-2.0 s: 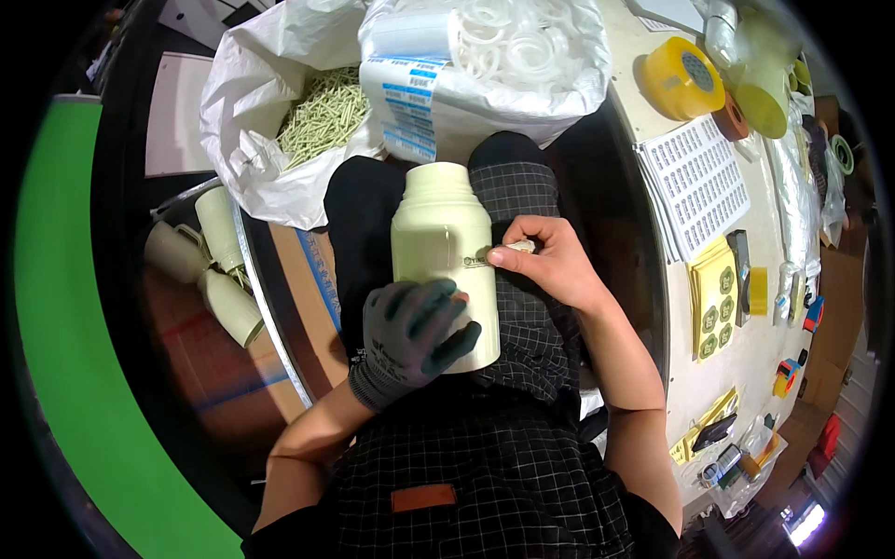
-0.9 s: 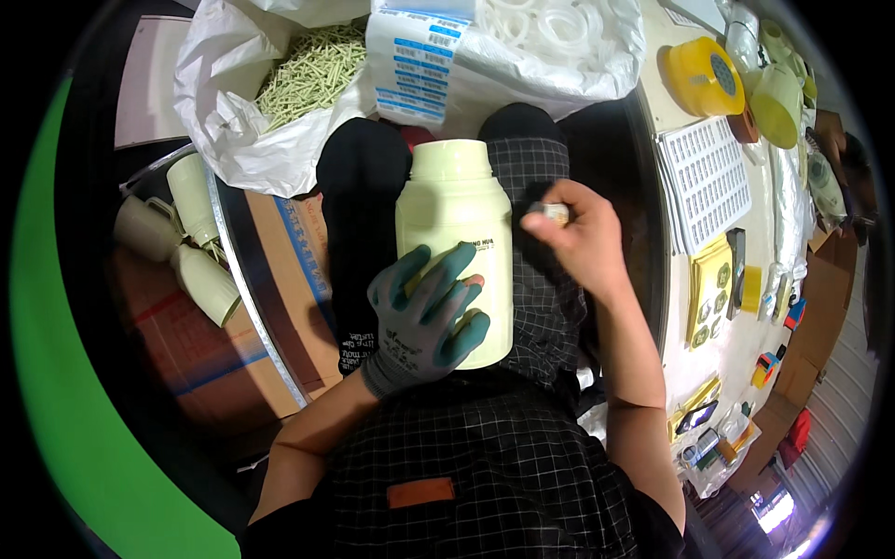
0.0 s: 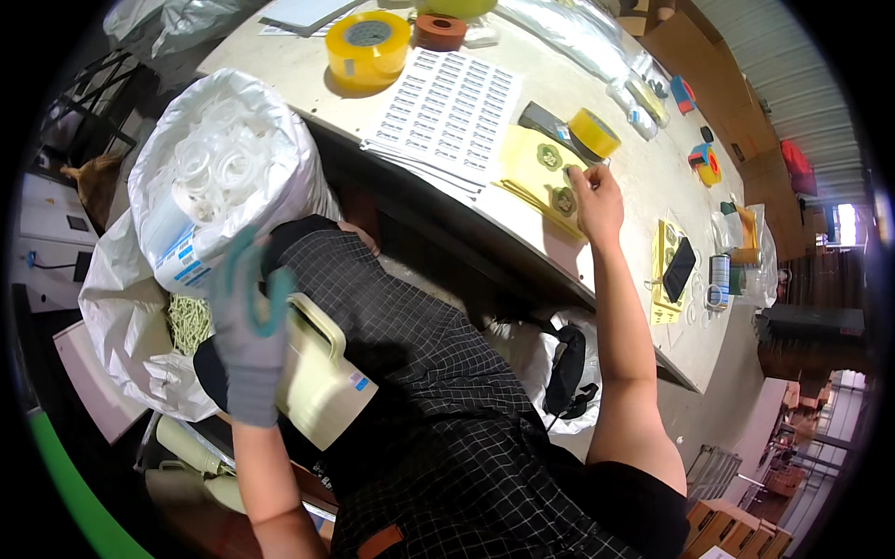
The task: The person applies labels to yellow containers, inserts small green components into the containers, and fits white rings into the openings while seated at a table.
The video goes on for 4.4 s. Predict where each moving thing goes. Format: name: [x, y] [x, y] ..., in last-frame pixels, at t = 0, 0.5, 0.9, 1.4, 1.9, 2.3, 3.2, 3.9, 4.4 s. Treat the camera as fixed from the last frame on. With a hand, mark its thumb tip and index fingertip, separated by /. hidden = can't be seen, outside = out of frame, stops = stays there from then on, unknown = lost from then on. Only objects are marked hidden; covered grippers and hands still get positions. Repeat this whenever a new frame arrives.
pale yellow jug with handle: [319, 377] [319, 377] [319, 377] [319, 377] [278, 381] [284, 379] [298, 365] stops
small tape-wrapped blade tool: [589, 173] [572, 152] [568, 159] [586, 192] [290, 330] [270, 348] [426, 280] [552, 179] [568, 126]
small yellow tape roll: [594, 133] [594, 133] [594, 133] [594, 133] [594, 133] [594, 133] [594, 133] [594, 133] [564, 112]
green flower sticker: [550, 157] [550, 157] [546, 158] [545, 191] [288, 376] [272, 388] [280, 371] [273, 379] [273, 377]
left hand: [281, 276]/[264, 241] [538, 182]/[532, 158] [535, 180]/[525, 134] [534, 215]/[543, 163] [354, 420]/[301, 406] [356, 411]/[290, 408] [324, 407]/[293, 393] [315, 409]/[283, 399] [317, 410]/[281, 401]
right hand: [569, 171]/[581, 183] [561, 155]/[574, 162] [549, 158]/[571, 161] [558, 188]/[584, 193] [299, 341]/[325, 310] [283, 359]/[304, 321] [415, 273]/[419, 240] [551, 181]/[558, 161] [559, 132]/[567, 116]

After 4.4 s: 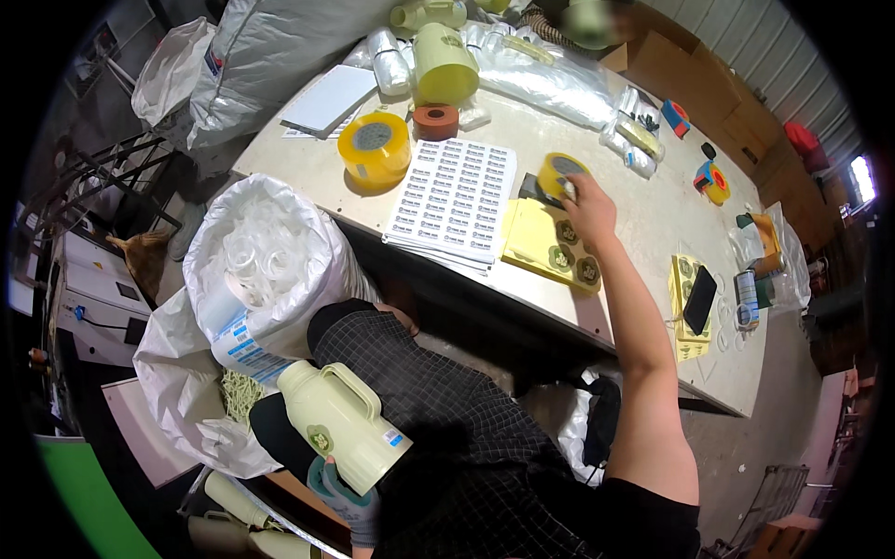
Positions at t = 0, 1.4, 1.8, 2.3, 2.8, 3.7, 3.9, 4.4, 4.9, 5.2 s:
pale yellow jug with handle: [343, 425] [452, 260] [596, 97] [578, 125] stops
pale yellow jug with handle: [272, 541] [272, 541] [272, 541] [280, 542] [258, 537] [269, 505] [262, 509] [258, 516] [181, 466] [260, 497]
small tape-wrapped blade tool: [568, 189] hidden hidden hidden [564, 219] stops
small yellow tape roll: [562, 176] [541, 182] stops
left hand: [361, 468]/[327, 457] [398, 422]/[373, 404] [302, 460]/[276, 460] [296, 540]/[290, 554] [281, 532]/[270, 533] [345, 479]/[322, 465] [340, 485]/[316, 472] [346, 483]/[317, 472] [251, 457]/[184, 471] [371, 471]/[298, 451]
right hand: [562, 196]/[567, 178] [547, 231]/[540, 213] [618, 143]/[629, 122] [494, 222]/[490, 178] [324, 444]/[297, 406] [348, 493]/[295, 446] [345, 497]/[294, 456] [336, 499]/[289, 466] [244, 461]/[192, 442] [289, 294]/[286, 282]

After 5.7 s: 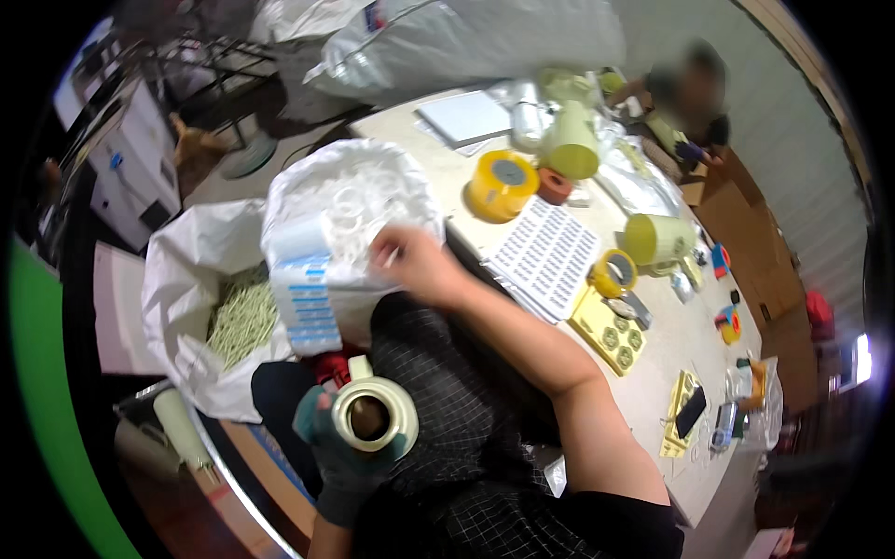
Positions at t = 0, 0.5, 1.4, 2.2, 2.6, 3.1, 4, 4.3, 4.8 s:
pale yellow jug with handle: [378, 415] [361, 409] [371, 425] [424, 433] [398, 420] [392, 401] [406, 425] [389, 417] [370, 408]
blue and white barcode label: hidden hidden hidden hidden [320, 269] [312, 384] hidden hidden hidden
white plastic ring: [389, 257] [356, 412] [369, 431] hidden hidden hidden hidden hidden hidden
strip of blue barcode labels: [309, 300] [309, 300] [309, 300] [309, 300] [324, 290] [318, 286] stops
left hand: [400, 430]/[336, 394] [382, 442]/[357, 420] [354, 411]/[349, 399] [381, 367]/[372, 340] [323, 277]/[319, 265] [297, 393]/[292, 385] [358, 467]/[365, 463] [390, 441]/[369, 407] [479, 365]/[482, 321]
right hand: [389, 263]/[385, 254] [383, 450]/[368, 416] [390, 456]/[391, 431] [495, 445]/[481, 400] [474, 464]/[458, 398] [449, 461]/[454, 394] [399, 370]/[403, 338] [467, 333]/[465, 317] [629, 322]/[630, 307]

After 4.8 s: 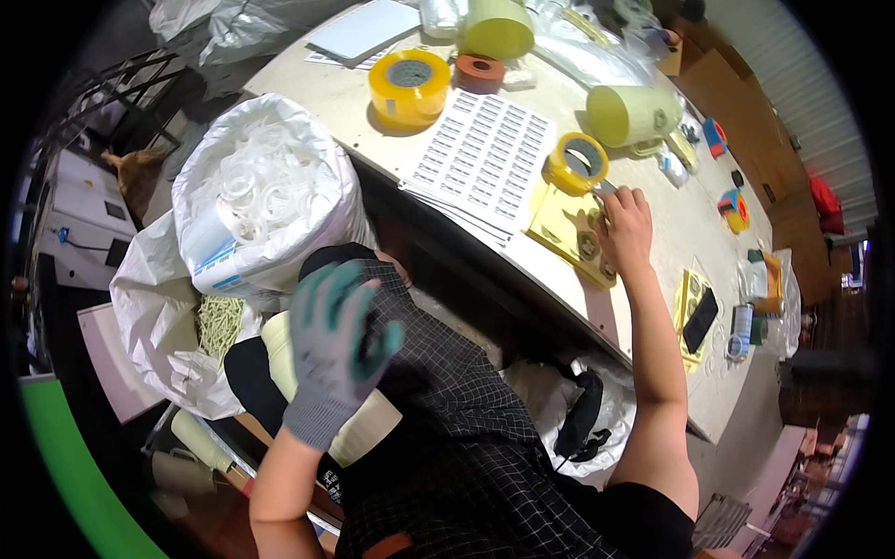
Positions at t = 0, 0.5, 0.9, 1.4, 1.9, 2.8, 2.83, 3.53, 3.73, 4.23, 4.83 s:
pale yellow jug with handle: [336, 394] [336, 394] [336, 394] [336, 394] [338, 385] [348, 387] [347, 388] [329, 406] [307, 367] stops
small tape-wrapped blade tool: [601, 200] [497, 107] [487, 112] [464, 115] [322, 350] [331, 340] [331, 335] [495, 279] [627, 240] [614, 239] [530, 272]
green flower sticker: [596, 218] [596, 218] [596, 218] [596, 218] [596, 218] [596, 218] [596, 218] [596, 218] [596, 218] [597, 218] [500, 301]
clear logo label: hidden hidden [483, 113] [442, 124] [327, 371] [331, 376] [331, 377] hidden hidden hidden hidden
left hand: [392, 327]/[372, 278] [489, 232]/[480, 180] [490, 234]/[479, 182] [494, 246]/[477, 199] [350, 413]/[320, 402] [361, 418]/[339, 406] [359, 419]/[337, 407] [252, 352]/[242, 336] [353, 295]/[338, 257] [572, 247]/[570, 219] [530, 350]/[528, 338]
right hand: [601, 211]/[598, 193] [494, 110]/[501, 110] [484, 108]/[497, 110] [443, 127]/[468, 135] [332, 360]/[350, 344] [343, 358]/[365, 328] [343, 357]/[366, 325] [495, 274]/[506, 277] [610, 237]/[620, 243] [593, 236]/[610, 237] [514, 276]/[540, 265]

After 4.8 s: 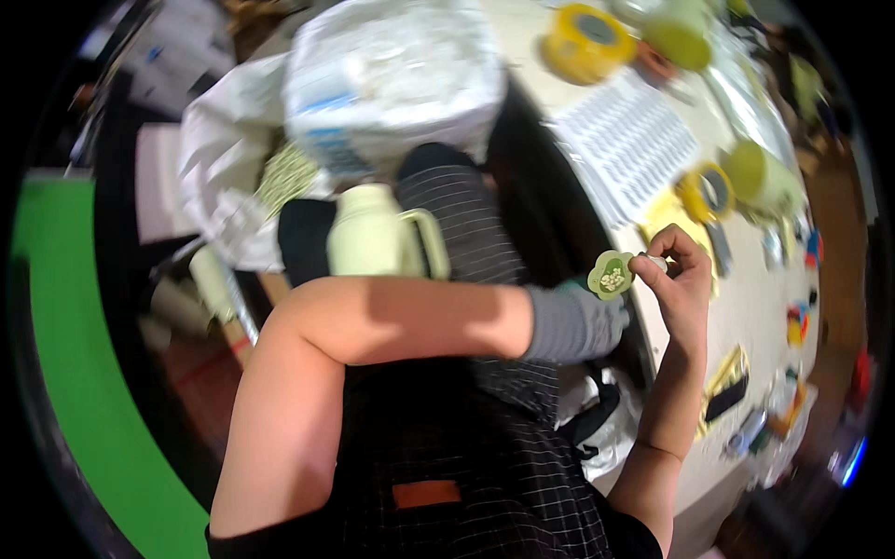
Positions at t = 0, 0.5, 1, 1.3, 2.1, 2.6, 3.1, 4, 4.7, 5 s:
pale yellow jug with handle: [372, 252] [370, 284] [376, 283] [357, 285] [752, 177] [755, 176] stops
pale yellow jug with handle: [213, 282] [213, 282] [213, 282] [213, 282] [213, 282] [218, 305] [194, 314] [322, 306] [211, 238] [323, 310]
small tape-wrapped blade tool: [653, 263] [392, 242] [390, 217] [417, 326] hidden hidden [640, 182] stops
green flower sticker: [611, 275] [359, 284] [361, 289] [333, 268] hidden hidden hidden hidden hidden hidden
left hand: [591, 339]/[594, 326] [413, 365]/[348, 312] [404, 353]/[374, 305] [358, 346]/[346, 332] [288, 272]/[264, 262] [237, 326]/[222, 345] [235, 341]/[215, 356] [369, 329]/[346, 308] [263, 262]/[179, 270] [384, 337]/[313, 279]
right hand: [625, 260]/[650, 263] [373, 261]/[408, 241] [372, 262]/[399, 215] [407, 342]/[397, 270] [685, 142]/[704, 138] [577, 138]/[583, 105] [383, 219]/[362, 194] [349, 320]/[334, 269] [297, 231]/[256, 201] [418, 63]/[411, 59]

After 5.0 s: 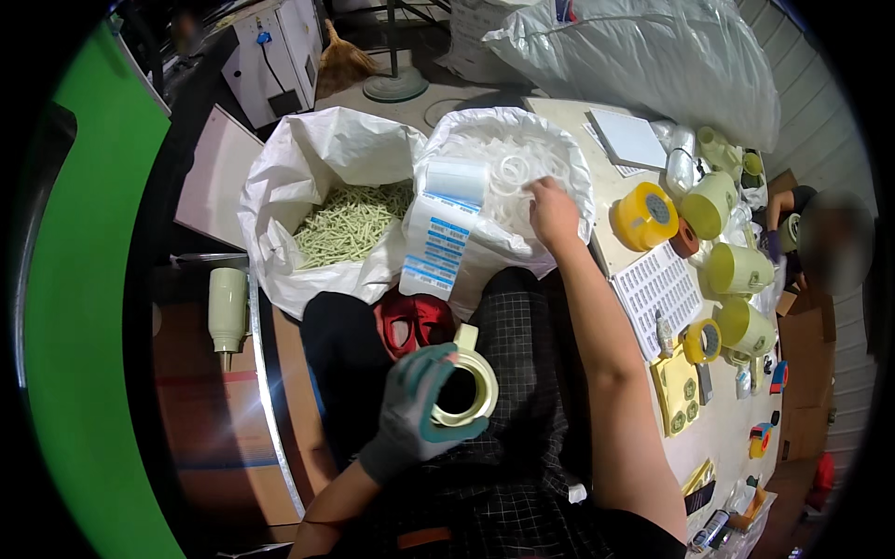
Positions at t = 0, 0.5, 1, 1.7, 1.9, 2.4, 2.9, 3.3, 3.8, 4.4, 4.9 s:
pale yellow jug with handle: [459, 383] [460, 371] [445, 367] [447, 386] [448, 386] [492, 412] [458, 407] [459, 415] [464, 409] [451, 376] [441, 383]
blue and white barcode label: hidden hidden hidden hidden hidden hidden [421, 276] [407, 275] [416, 270] [398, 346] [392, 360]
white plastic ring: [526, 189] [460, 335] [447, 365] [447, 386] [447, 388] hidden hidden hidden hidden hidden hidden
strip of blue barcode labels: [438, 246] [438, 246] [438, 246] [438, 246] [438, 246] [438, 246] [444, 249] [438, 239] [442, 235] [419, 259] [419, 259]
left hand: [478, 417]/[447, 354] [476, 399]/[457, 344] [463, 399]/[443, 365] [440, 377]/[442, 358] [441, 377]/[445, 357] [490, 379]/[479, 339] [420, 293]/[409, 273] [402, 276]/[399, 249] [409, 278]/[403, 262] [383, 353]/[382, 348] [382, 362]/[375, 358]
right hand: [529, 198]/[525, 192] [480, 349]/[481, 332] [464, 413]/[462, 386] [450, 423]/[469, 403] [448, 426]/[470, 402] [546, 441]/[555, 389] [520, 453]/[518, 395] [521, 465]/[519, 395] [521, 466]/[528, 396] [494, 448]/[523, 385] [486, 446]/[510, 395]

